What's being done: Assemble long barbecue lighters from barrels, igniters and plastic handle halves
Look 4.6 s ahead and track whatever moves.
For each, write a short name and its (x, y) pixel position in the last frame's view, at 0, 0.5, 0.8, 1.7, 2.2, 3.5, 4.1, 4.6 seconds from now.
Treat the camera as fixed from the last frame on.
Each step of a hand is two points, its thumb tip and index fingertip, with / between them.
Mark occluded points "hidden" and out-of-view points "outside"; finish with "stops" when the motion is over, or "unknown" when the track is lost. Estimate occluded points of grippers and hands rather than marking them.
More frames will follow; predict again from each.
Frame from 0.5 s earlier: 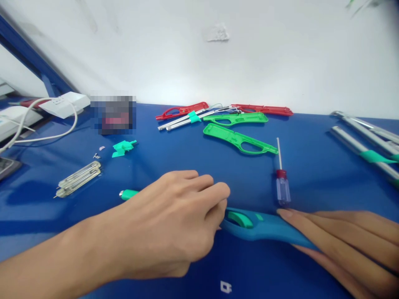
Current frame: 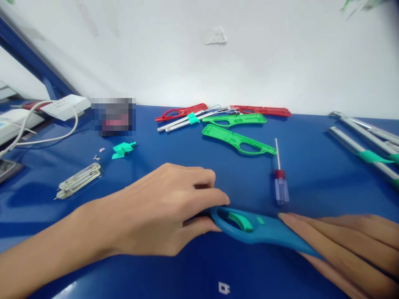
long lighter with metal barrel and blue handle: (221, 219) (223, 200) (226, 196) (231, 208) (232, 221) (246, 233) (235, 222) (232, 217)
blue plastic handle half: (267, 229) (271, 205) (273, 207) (282, 227) (285, 242) (304, 250) (286, 235) (277, 227)
left hand: (218, 212)/(225, 208) (213, 193)/(218, 198) (217, 192)/(229, 189) (228, 208)/(233, 202) (228, 219)/(235, 219) (242, 233)/(217, 242) (230, 220)/(223, 223) (223, 211)/(228, 201)

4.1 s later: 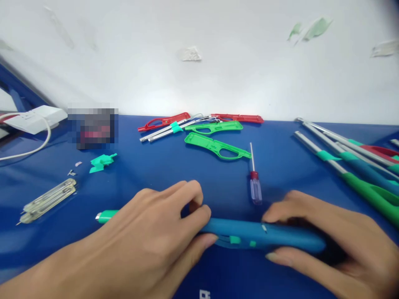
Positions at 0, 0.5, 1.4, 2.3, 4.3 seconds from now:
long lighter with metal barrel and blue handle: (217, 228) (214, 223) (208, 225) (192, 225) (192, 225)
blue plastic handle half: (259, 235) (251, 228) (240, 227) (228, 227) (228, 227)
screwdriver with purple and red handle: (255, 178) (255, 178) (255, 178) (263, 183) hidden
left hand: (207, 227)/(204, 230) (202, 218)/(209, 207) (198, 213)/(219, 206) (209, 290)/outside (196, 195)/(169, 201)
right hand: (271, 248)/(267, 217) (267, 234)/(253, 212) (275, 247)/(258, 214) (281, 208)/(258, 187) unknown

